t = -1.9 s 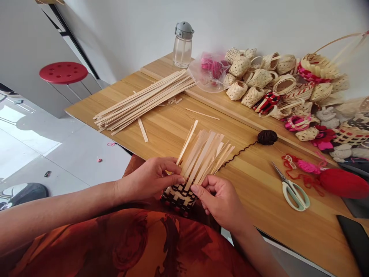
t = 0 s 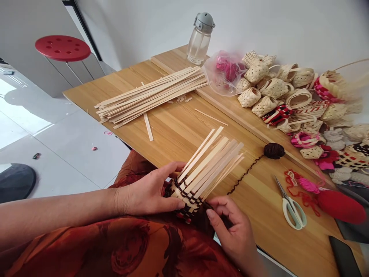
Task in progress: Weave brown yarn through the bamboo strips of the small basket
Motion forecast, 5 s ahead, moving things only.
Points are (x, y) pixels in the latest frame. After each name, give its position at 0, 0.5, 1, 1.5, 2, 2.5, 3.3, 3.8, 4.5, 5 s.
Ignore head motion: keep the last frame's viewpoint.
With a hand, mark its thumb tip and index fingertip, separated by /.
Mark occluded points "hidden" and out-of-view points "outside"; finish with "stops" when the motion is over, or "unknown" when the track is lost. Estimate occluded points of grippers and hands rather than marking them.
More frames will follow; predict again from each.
small unfinished bamboo basket: (189, 192) (189, 193) (188, 189) (185, 184) (189, 193) (188, 196) (187, 201) (188, 203) (188, 196) (191, 201)
brown yarn strand: (236, 185) (232, 194) (240, 187) (250, 179) stops
left hand: (184, 205)/(191, 169) (181, 204)/(189, 164) (182, 190)/(185, 163) (175, 179)/(184, 160) (176, 188)/(194, 177) (180, 206)/(196, 180) (194, 182)/(210, 179) (205, 195)/(196, 192) (204, 191)/(201, 182) (203, 189)/(198, 183)
right hand: (209, 210)/(208, 211) (210, 223)/(205, 227) (212, 205)/(208, 207) (205, 189)/(201, 181) (204, 193)/(203, 191) (205, 196)/(205, 198) (198, 198)/(204, 199) (199, 198)/(204, 201) (207, 185)/(204, 179) (214, 192)/(208, 193)

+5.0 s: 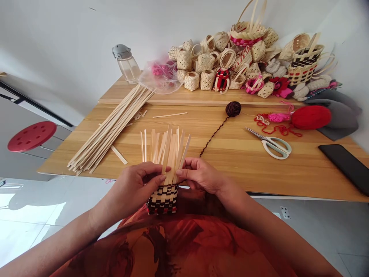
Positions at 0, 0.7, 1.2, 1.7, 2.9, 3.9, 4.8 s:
small unfinished bamboo basket: (164, 189) (161, 192) (163, 191) (166, 190) (164, 189) (155, 187) (171, 178)
left hand: (168, 175)/(170, 173) (172, 174)/(166, 179) (170, 173)/(173, 173) (171, 173)/(174, 167) (166, 178)/(170, 163) (156, 197)/(154, 181) (167, 187)/(170, 170)
right hand: (174, 172)/(181, 175) (167, 186)/(172, 175) (174, 179)/(175, 171) (191, 174)/(183, 160) unknown

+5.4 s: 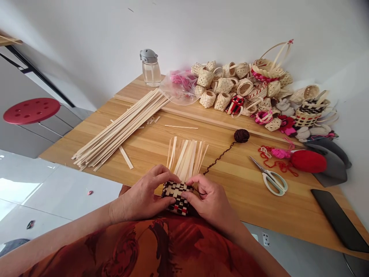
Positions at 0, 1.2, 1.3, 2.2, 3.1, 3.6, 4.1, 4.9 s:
left hand: (172, 197)/(179, 183) (169, 172)/(172, 167) (169, 170)/(170, 155) (183, 185)/(182, 185) (182, 185)/(170, 187) (175, 184)/(173, 184) (177, 176)/(177, 155) (185, 187)/(184, 179)
right hand: (184, 193)/(187, 187) (187, 191)/(181, 187) (186, 192)/(179, 185) (193, 186)/(187, 181) (185, 194)/(186, 194) (180, 191)/(186, 195) (182, 191)/(184, 191) (184, 189)/(187, 194)

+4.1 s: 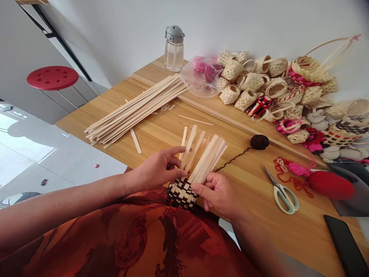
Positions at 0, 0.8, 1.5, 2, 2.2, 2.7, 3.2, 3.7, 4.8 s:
small unfinished bamboo basket: (184, 187) (185, 194) (185, 186) (190, 177) (182, 184) (187, 182) (187, 179) (189, 184) (189, 187)
left hand: (187, 172)/(189, 149) (193, 186)/(193, 177) (185, 176)/(180, 178) (191, 169)/(188, 169) (189, 168)/(187, 163) (185, 161)/(184, 142) (188, 163)/(185, 143) (180, 171)/(176, 135) (191, 165)/(189, 149)
right hand: (189, 189)/(190, 188) (193, 188)/(194, 193) (188, 185)/(189, 186) (198, 184)/(191, 172) (199, 193)/(194, 169) (204, 183)/(198, 180) (205, 178)/(200, 169) (203, 181)/(201, 174) (205, 186)/(201, 178)

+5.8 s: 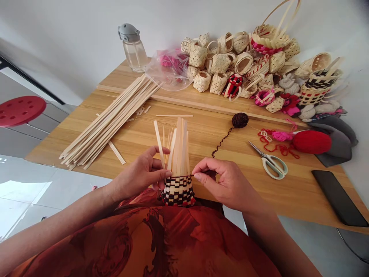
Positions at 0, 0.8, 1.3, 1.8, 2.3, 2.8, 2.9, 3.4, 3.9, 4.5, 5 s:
small unfinished bamboo basket: (178, 182) (178, 182) (178, 183) (178, 183) (182, 187) (190, 184) (190, 183) (191, 185) (178, 181) (179, 181) (182, 184)
brown yarn strand: (216, 151) (216, 151) (216, 153) (201, 172) (205, 148) (203, 143) (207, 143) (206, 141) (214, 184) (219, 178) (200, 154)
left hand: (174, 171)/(168, 155) (175, 171)/(173, 167) (176, 173)/(176, 168) (178, 183)/(176, 174) (186, 188)/(187, 179) (193, 188)/(192, 179) (192, 186)/(192, 178) (196, 191)/(195, 178) (175, 179)/(176, 171) (177, 178)/(173, 178) (185, 185)/(188, 177)
right hand: (196, 174)/(194, 178) (197, 176)/(194, 181) (197, 178)/(195, 184) (207, 172)/(204, 173) (220, 135)/(213, 134) (208, 127)/(209, 121) (210, 127)/(212, 120) (209, 122)/(211, 120) (227, 183)/(216, 186) (225, 180)/(224, 180) (206, 145)/(202, 145)

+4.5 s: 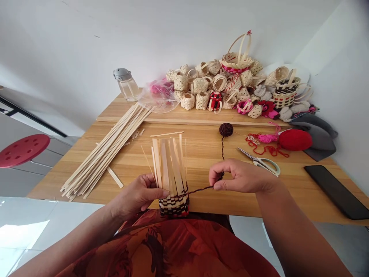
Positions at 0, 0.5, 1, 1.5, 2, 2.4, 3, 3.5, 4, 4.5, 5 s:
small unfinished bamboo basket: (173, 196) (175, 198) (179, 198) (173, 196) (175, 197) (181, 197) (169, 196) (167, 196) stops
brown yarn strand: (209, 187) (186, 168) (192, 171) (191, 175) (204, 168) (196, 151) (209, 192) (200, 195) (198, 151) stops
left hand: (171, 193)/(168, 194) (176, 199)/(180, 191) (179, 197)/(181, 191) (176, 189)/(179, 185) (182, 190)/(184, 184) (191, 194)/(190, 187) (171, 185)/(173, 187) (168, 186)/(169, 186) (166, 188)/(173, 184) (170, 192)/(176, 188) (170, 194)/(172, 192)
right hand: (214, 188)/(214, 189) (188, 159)/(186, 159) (177, 166)/(185, 164) (181, 167)/(187, 170) (210, 165)/(209, 165) (195, 140)/(195, 135) (220, 189)/(214, 196) (213, 203)/(205, 203) (177, 182)/(176, 173) (177, 188)/(178, 179) (175, 209)/(174, 200)

